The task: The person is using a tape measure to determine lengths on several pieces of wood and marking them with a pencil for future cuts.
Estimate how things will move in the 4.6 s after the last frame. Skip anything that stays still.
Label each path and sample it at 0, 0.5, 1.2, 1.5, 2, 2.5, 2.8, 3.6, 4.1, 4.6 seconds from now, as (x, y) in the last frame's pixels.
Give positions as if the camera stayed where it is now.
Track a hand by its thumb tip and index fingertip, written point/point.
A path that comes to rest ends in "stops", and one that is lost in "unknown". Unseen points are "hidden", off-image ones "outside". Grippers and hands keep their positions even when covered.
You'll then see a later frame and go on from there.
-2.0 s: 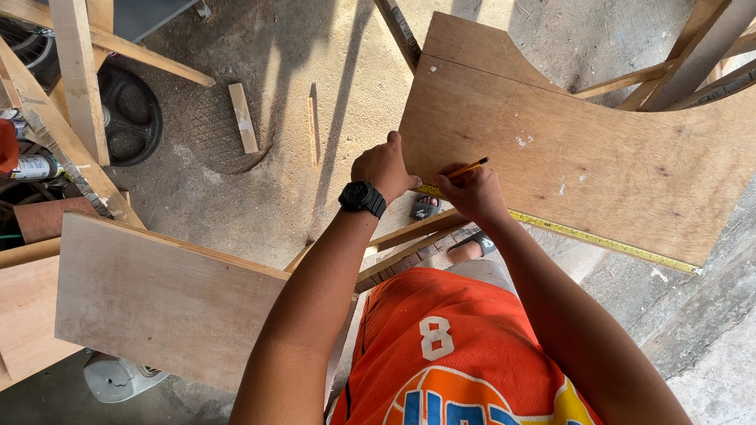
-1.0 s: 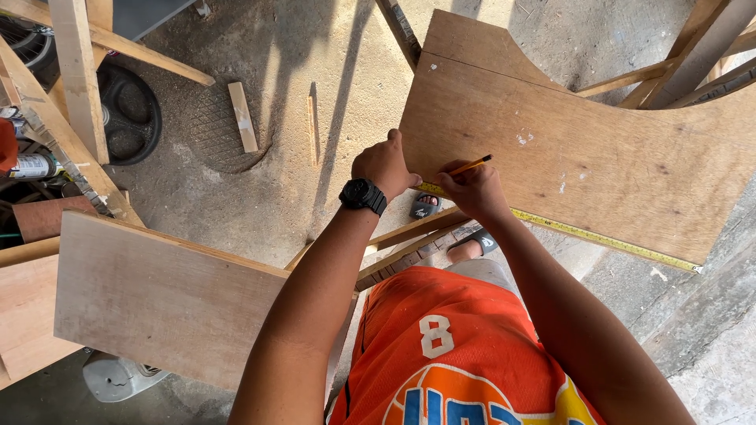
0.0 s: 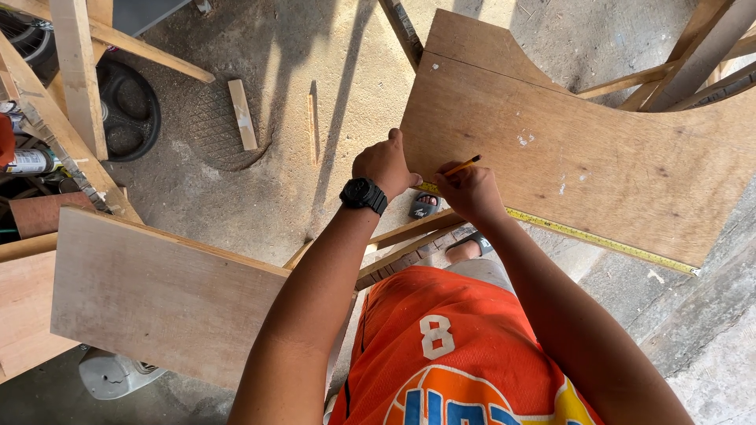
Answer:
yellow tape measure: (553, 227) (553, 227) (552, 226) (552, 226) (559, 227) (558, 229) (594, 223) (595, 121) (602, 116) (625, 98)
orange pencil: (461, 166) (476, 171) (468, 177) (469, 177) (506, 183) (681, 281) (749, 305) outside outside (600, 131)
left hand: (418, 176)/(397, 146) (418, 178)/(397, 147) (419, 177)/(397, 147) (420, 177)/(398, 147) (421, 177)/(399, 148) (425, 187)/(421, 192) (443, 171)/(440, 180) (444, 77)/(439, 85) (455, 65)/(438, 66) (464, 56)/(432, 27)
right hand: (437, 179)/(437, 177) (447, 171)/(447, 170) (444, 181)/(441, 176) (443, 181)/(441, 176) (484, 169)/(476, 162) (682, 258)/(704, 250) (745, 278)/(741, 271) (752, 153)/(748, 157) (754, 161)/(752, 162) (573, 93)/(577, 76)

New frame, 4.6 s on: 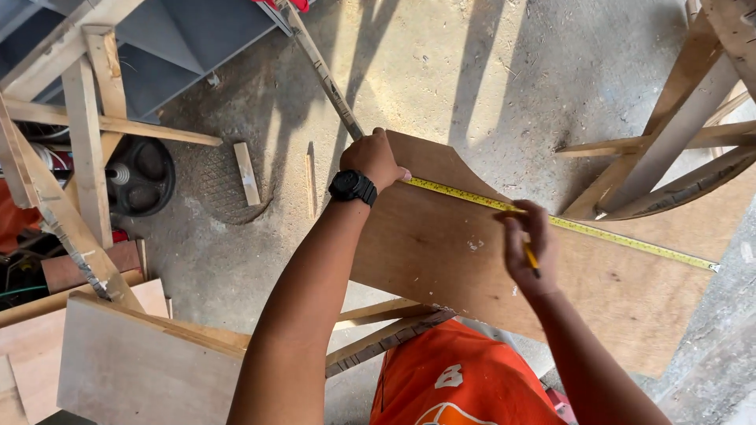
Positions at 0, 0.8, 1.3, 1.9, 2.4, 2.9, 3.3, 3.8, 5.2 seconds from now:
yellow tape measure: (558, 221) (539, 213) (537, 213) (531, 211) stops
orange pencil: (530, 256) (477, 198) (466, 188) (466, 181) stops
right hand: (506, 218)/(509, 202) (449, 185)/(450, 178) (436, 177)/(435, 171) stops

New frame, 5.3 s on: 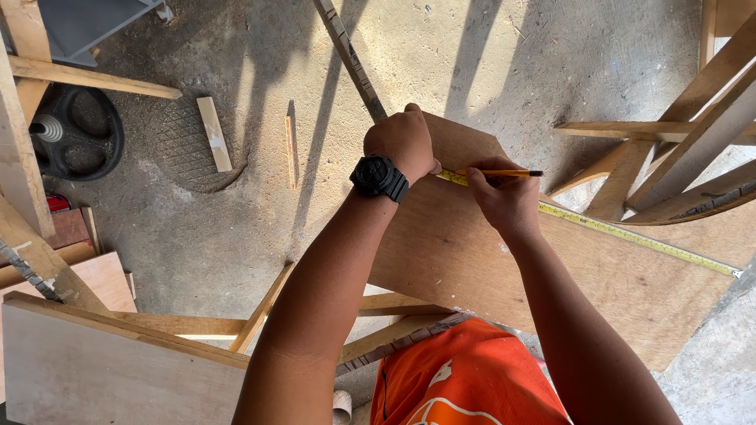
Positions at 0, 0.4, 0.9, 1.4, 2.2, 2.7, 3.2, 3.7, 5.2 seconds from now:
yellow tape measure: (581, 220) (582, 221) (581, 234) (580, 239) (580, 239) (580, 238) (518, 234) (605, 317) outside
orange pencil: (506, 172) (503, 177) (498, 184) (485, 194) (495, 192) (515, 186) (549, 262) (707, 328) outside
left hand: (437, 166)/(410, 130) (436, 164)/(409, 131) (427, 180)/(402, 148) (421, 177)/(401, 145) (422, 178)/(402, 145) (426, 183)/(402, 145) (424, 212)/(424, 202) (468, 313)/(466, 312) outside
right hand: (472, 172)/(469, 167) (471, 174)/(468, 166) (471, 177)/(467, 167) (465, 179)/(464, 175) (470, 177)/(469, 170) (480, 183)/(474, 185) (533, 241)/(530, 231) (678, 308)/(670, 302) outside

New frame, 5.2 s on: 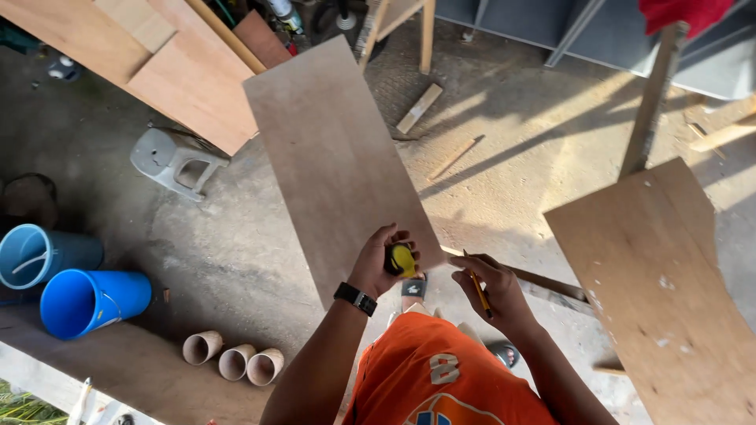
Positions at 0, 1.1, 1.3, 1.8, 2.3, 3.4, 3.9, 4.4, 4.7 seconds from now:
yellow tape measure: (400, 260) (347, 201) stops
orange pencil: (478, 292) (508, 310) (551, 350) outside outside (476, 379) (297, 352) (164, 222) (188, 136)
left hand: (398, 225)/(409, 236) (449, 238)/(444, 222) (516, 300)/(515, 285) outside outside (404, 406)/(395, 374) (295, 351)/(289, 326) (153, 246)/(159, 231) (172, 153)/(177, 140)
right hand: (453, 274)/(448, 259) (490, 292)/(489, 279) (535, 328)/(534, 313) outside outside (456, 366)/(446, 358) (271, 343)/(268, 340) (142, 215)/(150, 213) (182, 131)/(188, 140)

